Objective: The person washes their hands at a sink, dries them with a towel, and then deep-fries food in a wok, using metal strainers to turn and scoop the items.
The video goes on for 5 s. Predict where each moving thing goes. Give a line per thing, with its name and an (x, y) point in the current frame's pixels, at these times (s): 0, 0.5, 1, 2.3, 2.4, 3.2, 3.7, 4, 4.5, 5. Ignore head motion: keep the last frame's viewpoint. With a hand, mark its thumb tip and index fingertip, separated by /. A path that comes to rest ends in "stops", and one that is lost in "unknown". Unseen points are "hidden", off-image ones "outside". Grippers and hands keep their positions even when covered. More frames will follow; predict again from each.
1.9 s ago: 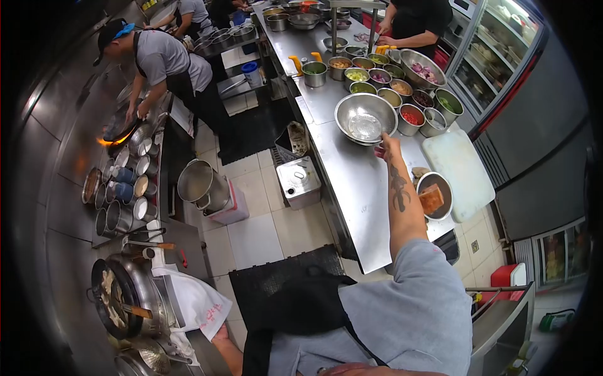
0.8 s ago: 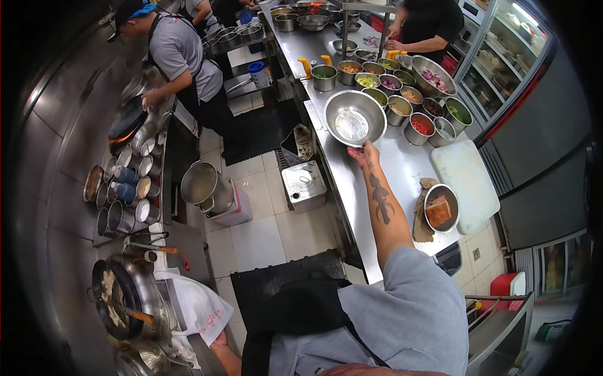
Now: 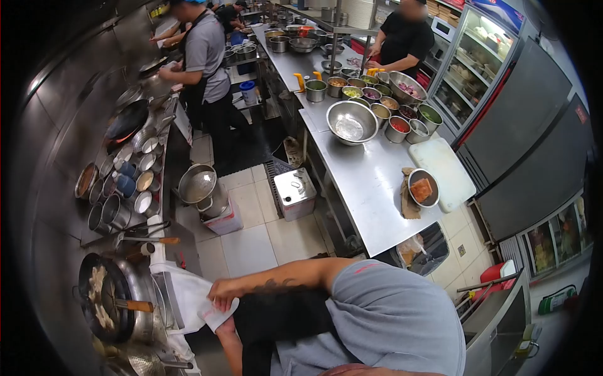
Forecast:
white towel with red print: (196, 299) (190, 302) (184, 295) stops
fine mesh skimmer with wire handle: hidden hidden hidden outside outside outside outside outside outside (92, 319)
left hand: (205, 307)/(210, 298) (205, 323)/(211, 316) (250, 338)/(255, 338) (286, 364)/(288, 365) (288, 368)/(289, 368) (278, 375)/(280, 374) outside (340, 375)/(344, 374) (341, 374)/(345, 372) (273, 373)/(277, 371)
right hand: (211, 294)/(215, 299) (212, 320)/(208, 315) (308, 257)/(316, 257) (334, 233)/(333, 226) (334, 233)/(333, 225) (330, 231)/(332, 223) (200, 369)/(197, 368) outside outside (87, 288)/(88, 284)

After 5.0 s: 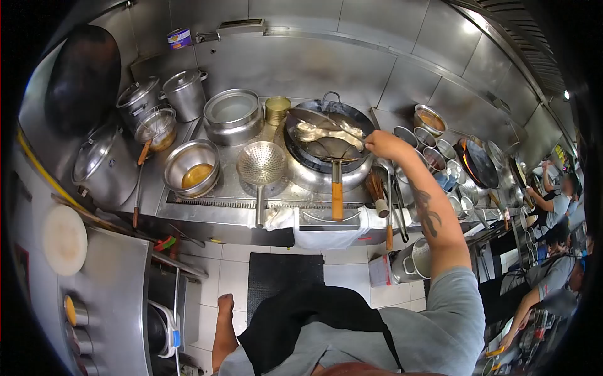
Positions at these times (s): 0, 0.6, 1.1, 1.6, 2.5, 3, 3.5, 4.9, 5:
fine mesh skimmer with wire handle: (315, 119) (318, 114) (318, 117) (350, 122) (354, 110) (366, 125) (344, 107) (370, 122) (369, 125)
left hand: (230, 295)/(231, 300) (234, 319)/(232, 322) (230, 304)/(229, 307) (261, 254)/(263, 252) (342, 207)/(337, 197) (342, 208)/(339, 199) (338, 217)/(336, 210) (337, 214)/(332, 203) (338, 214)/(333, 203)
right hand: (366, 146)/(368, 146) (368, 135)/(371, 138) (361, 133)/(366, 137) (389, 144)/(391, 148) (386, 149)/(387, 156) (381, 156)/(379, 158) (368, 139)/(368, 144) (390, 157)/(389, 162) (391, 159)/(390, 163)

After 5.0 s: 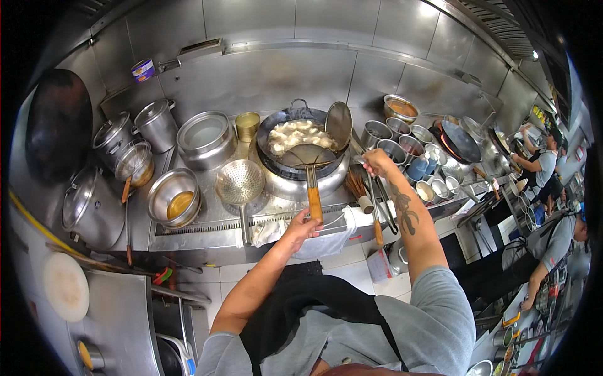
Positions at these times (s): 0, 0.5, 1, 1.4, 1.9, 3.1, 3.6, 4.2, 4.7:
fine mesh skimmer with wire handle: (338, 125) (335, 117) (281, 110) (220, 120) (247, 111) (300, 123) (301, 122) (291, 144) (309, 119)
left hand: (319, 220)/(313, 209) (319, 220)/(314, 211) (297, 238)/(290, 227) (247, 273)/(241, 264) (239, 287)/(234, 281) (255, 279)/(253, 277) (299, 239)/(295, 227) (311, 209)/(307, 205) (258, 198)/(258, 187)
right hand: (364, 155)/(364, 160) (363, 148)/(360, 150) (307, 140)/(306, 142) (250, 150)/(253, 153) (297, 131)/(299, 138) (338, 142)/(341, 144) (346, 146)/(350, 153) (344, 152)/(344, 150) (358, 142)/(361, 149)

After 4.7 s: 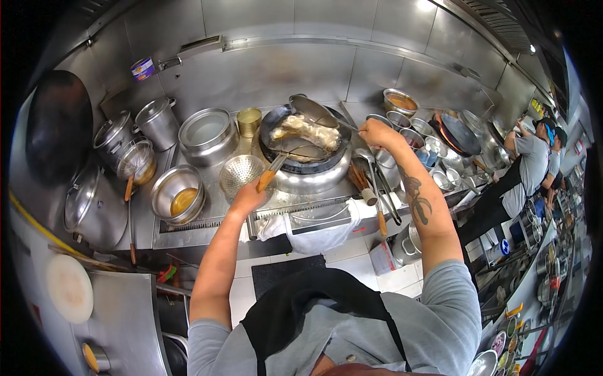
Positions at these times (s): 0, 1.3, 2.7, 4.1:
fine mesh skimmer with wire handle: (314, 112) (320, 128) (281, 112) (307, 123)
left hand: (265, 191)/(264, 180) (267, 174)/(262, 168) (265, 181)/(260, 175) (266, 173)/(262, 168)
right hand: (362, 134)/(365, 141) (340, 155)/(338, 157) (320, 141)/(321, 148) (337, 150)/(334, 151)

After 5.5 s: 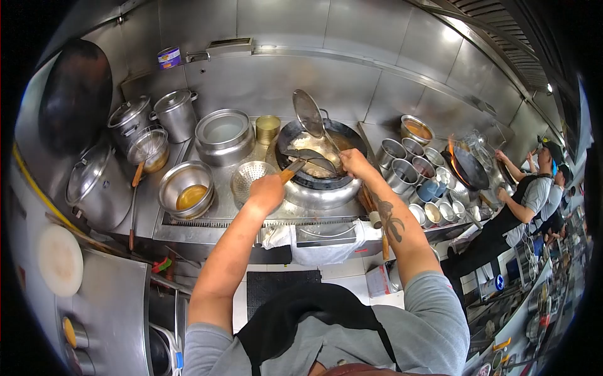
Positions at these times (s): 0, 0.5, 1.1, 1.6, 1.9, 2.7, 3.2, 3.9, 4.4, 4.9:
fine mesh skimmer with wire handle: (308, 113) (308, 131) (329, 129) (317, 133) (308, 140) (323, 137) (339, 134) (337, 131) (344, 147) (317, 133)
mesh strainer with wooden handle: (312, 159) (314, 160) (312, 159) (317, 164) (315, 164) (318, 164) (321, 166) stops
left hand: (278, 187)/(277, 185) (283, 190)/(279, 183) (280, 180)/(278, 179) (287, 203)/(282, 193) (284, 208)/(279, 194) (298, 214)/(292, 200) (321, 223)/(309, 205) (335, 233)/(321, 208) (333, 233)/(320, 211) (340, 228)/(331, 211)
right hand: (341, 157)/(340, 164) (343, 164)/(344, 171) (370, 157)/(369, 163) (363, 164)/(364, 168) (349, 164)/(348, 163) (360, 157)/(360, 158) (371, 158)/(370, 161) (371, 159)/(374, 167) (383, 163)/(385, 169) (348, 161)/(349, 160)

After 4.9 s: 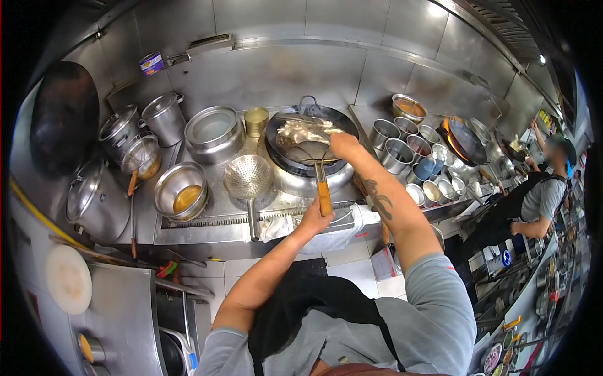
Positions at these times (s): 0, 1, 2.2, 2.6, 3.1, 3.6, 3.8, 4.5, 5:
fine mesh skimmer with wire handle: (301, 120) (316, 114) (345, 120) (349, 115) (333, 134) (311, 115) (302, 112) (286, 113) (291, 113)
mesh strainer with wooden handle: (312, 152) (313, 153) (313, 153) (314, 152) (303, 149) stops
left hand: (334, 215)/(324, 198) (330, 219)/(323, 211) (312, 229)/(305, 221) (323, 201)/(319, 197) (277, 183)/(277, 180) (279, 187)/(277, 178) (279, 187)/(277, 179) (278, 190)/(275, 185) (281, 192)/(276, 187)
right hand: (336, 145)/(337, 144) (356, 142)/(357, 142) (369, 143)/(368, 147) (373, 140)/(371, 145) (362, 152)/(361, 155) (342, 142)/(340, 147) (339, 138)/(340, 144) (329, 137)/(327, 140) (335, 137)/(334, 138)

